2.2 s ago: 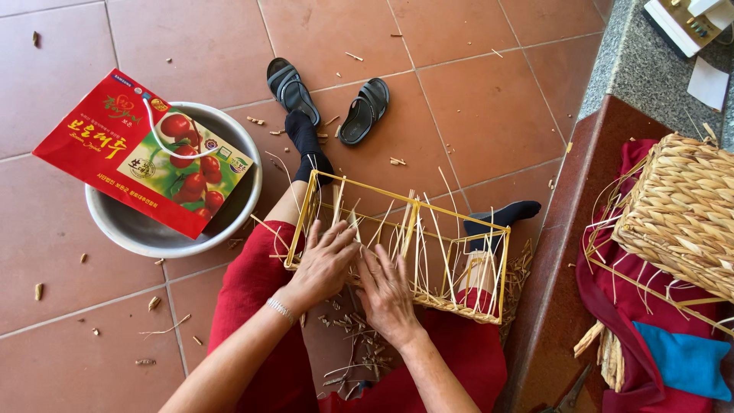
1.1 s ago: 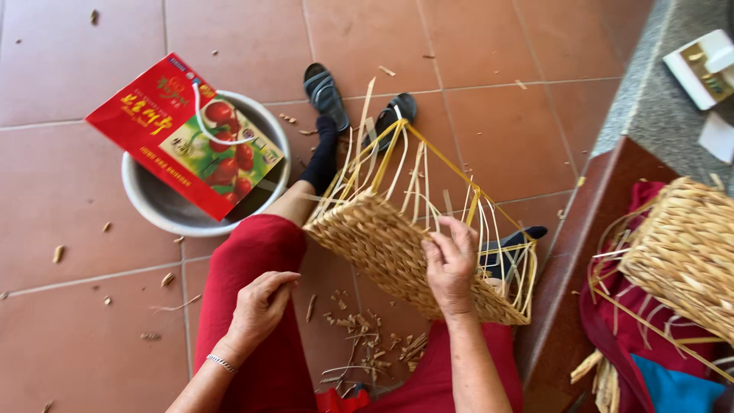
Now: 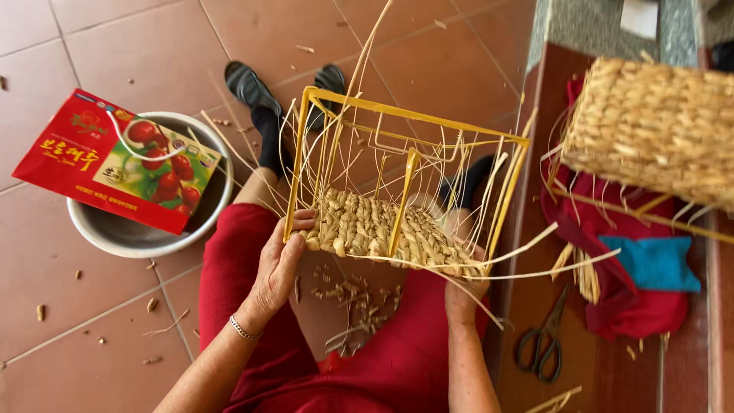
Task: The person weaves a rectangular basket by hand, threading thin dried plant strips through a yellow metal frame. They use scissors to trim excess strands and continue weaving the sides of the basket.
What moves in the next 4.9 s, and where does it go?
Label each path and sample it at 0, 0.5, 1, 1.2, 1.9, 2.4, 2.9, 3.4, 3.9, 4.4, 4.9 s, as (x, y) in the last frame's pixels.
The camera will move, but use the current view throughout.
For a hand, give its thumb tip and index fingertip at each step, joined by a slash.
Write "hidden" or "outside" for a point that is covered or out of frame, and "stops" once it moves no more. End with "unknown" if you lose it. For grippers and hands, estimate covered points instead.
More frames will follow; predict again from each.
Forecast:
partly woven basket with yellow metal frame: (396, 201) (395, 250) (400, 253) (404, 258) (397, 253) (402, 257) stops
black scissors: (544, 340) (544, 340) (544, 340) (544, 340) (546, 339) (539, 338) (557, 359) outside (428, 403) (430, 410) (460, 408)
left hand: (300, 237)/(312, 225) (308, 280)/(317, 264) (364, 336)/(377, 317) (402, 324)/(410, 304) (363, 244)/(356, 246) (393, 333)/(409, 321) (422, 334)/(439, 327) (409, 333)/(408, 329) (411, 335)/(409, 332) (394, 339)/(391, 342) (449, 325)/(455, 307)
right hand: (449, 255)/(459, 245) (434, 317)/(441, 307) (450, 330)/(445, 321) (447, 338)/(439, 336) (520, 342)/(539, 337) (523, 344)/(550, 344) (552, 340)/(549, 346) outside/(437, 406) outside/(405, 387) outside/(414, 392) outside/(458, 387)

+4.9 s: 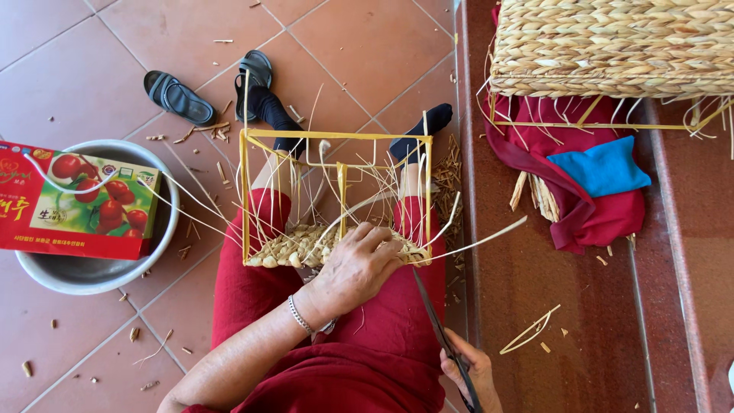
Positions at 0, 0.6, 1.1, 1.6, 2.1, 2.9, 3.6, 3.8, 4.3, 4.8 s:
partly woven basket with yellow metal frame: (338, 206) (339, 207) (339, 205) (338, 208) (339, 209) (342, 201) (344, 199) (343, 196) (356, 197) (347, 195)
black scissors: (447, 344) (506, 282) (515, 266) stops
left hand: (400, 263)/(399, 244) (358, 257)/(360, 229) (383, 220)/(379, 199) (388, 232)/(378, 184) (394, 241)/(379, 181) (398, 190)/(394, 197) (415, 173)/(410, 174) (398, 186)/(391, 158) (323, 249)/(294, 236) (321, 220)/(318, 215)
right hand: (441, 354)/(445, 327) (489, 281)/(520, 272) (496, 272)/(521, 261) (427, 259)/(427, 250) (446, 249)/(434, 251) (406, 191)/(405, 180) (384, 206)/(424, 163) (389, 202)/(403, 163) (398, 205)/(394, 192) (389, 191)/(403, 168)

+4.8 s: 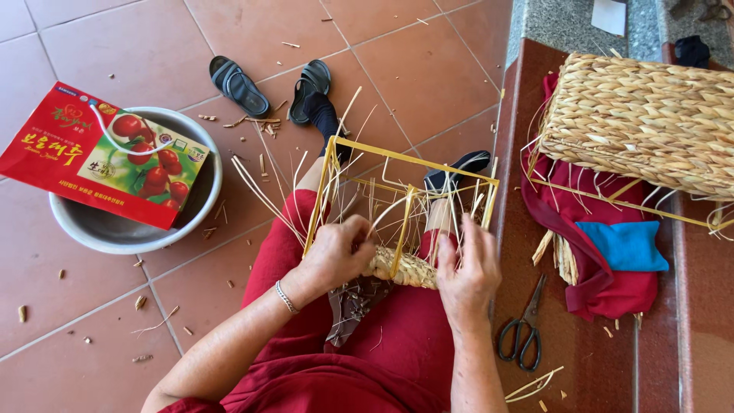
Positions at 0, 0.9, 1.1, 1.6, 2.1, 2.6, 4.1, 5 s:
left hand: (369, 242)/(367, 237) (370, 223)/(363, 192) (360, 224)/(341, 181) (394, 224)/(388, 219) (332, 223)/(330, 202) (320, 263)/(319, 256) (332, 257)/(329, 255) (306, 265)/(312, 233)
right hand: (444, 231)/(464, 214) (412, 252)/(411, 244) (410, 261)/(412, 253) (402, 260)/(404, 253) (406, 266)/(408, 258) (375, 250)/(381, 242) (386, 255)/(377, 242) (301, 251)/(317, 237)

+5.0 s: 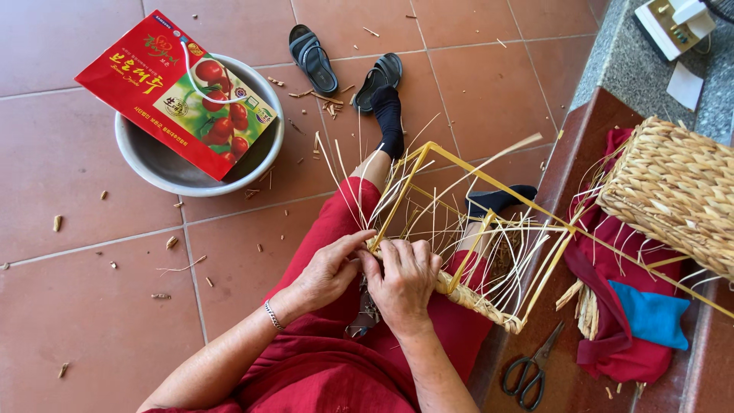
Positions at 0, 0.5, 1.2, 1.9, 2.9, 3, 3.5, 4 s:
partly woven basket with yellow metal frame: (468, 243) (468, 220) (456, 181) (439, 222) (441, 222) (440, 222) (441, 216) (443, 216)
left hand: (357, 262)/(371, 233) (333, 259)/(340, 253) (315, 162)/(329, 160) (333, 187)/(341, 185) (324, 189)/(327, 183) (322, 196)/(324, 193) (323, 207)/(323, 207) (324, 207)/(324, 204)
right hand: (363, 249)/(381, 240) (437, 195)/(441, 204) (610, 243)/(593, 236) (560, 250)/(542, 245) (423, 223)/(432, 220) (421, 231)/(430, 227) (410, 222)/(410, 229) (430, 224)/(427, 212)

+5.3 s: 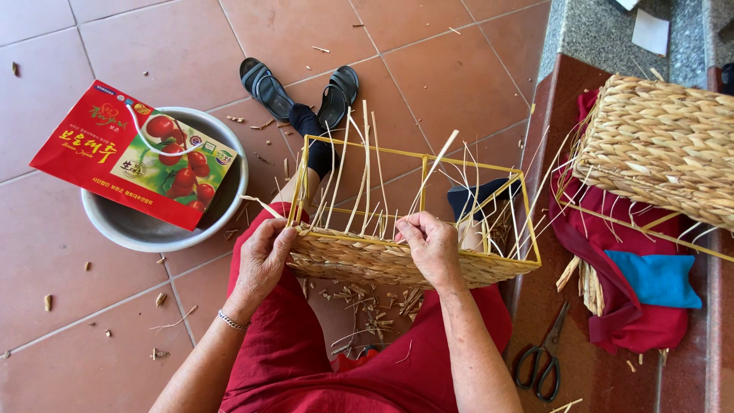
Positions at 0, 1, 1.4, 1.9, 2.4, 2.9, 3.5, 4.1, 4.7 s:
partly woven basket with yellow metal frame: (413, 224) (397, 225) (415, 220) (420, 209) (417, 200) stops
left hand: (290, 232)/(292, 226) (267, 233)/(275, 239) (315, 252)/(316, 252) (334, 230)/(333, 225) (311, 222)/(321, 223) (305, 215)/(316, 218) (326, 224)/(327, 209) (326, 229)/(327, 222) (345, 254)/(345, 247)
right hand: (399, 222)/(398, 222) (505, 253)/(530, 235) (517, 229)/(523, 219) (500, 213)/(508, 208) (430, 246)/(427, 241) (371, 274)/(367, 268) (340, 252)/(343, 248) (350, 247)/(350, 249) (358, 258)/(356, 255)

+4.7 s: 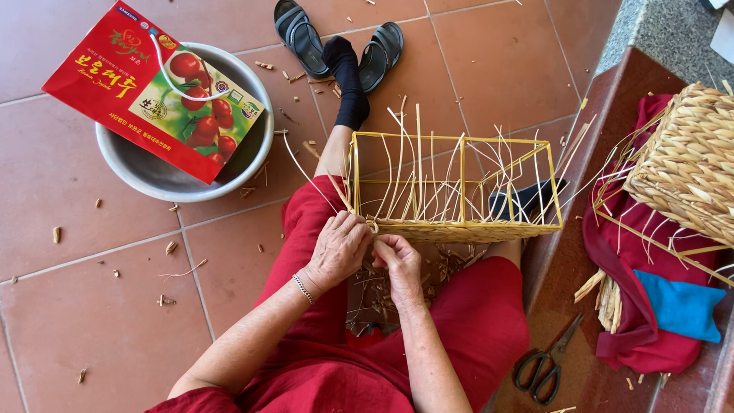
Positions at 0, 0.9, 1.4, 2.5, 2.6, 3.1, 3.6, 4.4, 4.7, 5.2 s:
left hand: (368, 238)/(368, 231) (363, 235)/(358, 230) (353, 226)/(360, 214) (349, 234)/(367, 218) (353, 230)/(364, 220) (370, 240)/(369, 217) (345, 208)/(346, 205) (363, 199)/(348, 161) (368, 193)/(367, 180) (323, 201)/(320, 198)
right hand: (378, 242)/(376, 238) (362, 239)/(367, 232) (383, 245)/(376, 243) (369, 259)/(351, 269) (386, 248)/(383, 245) (378, 231)/(378, 219) (372, 229)/(370, 223) (370, 221)/(374, 220) stops

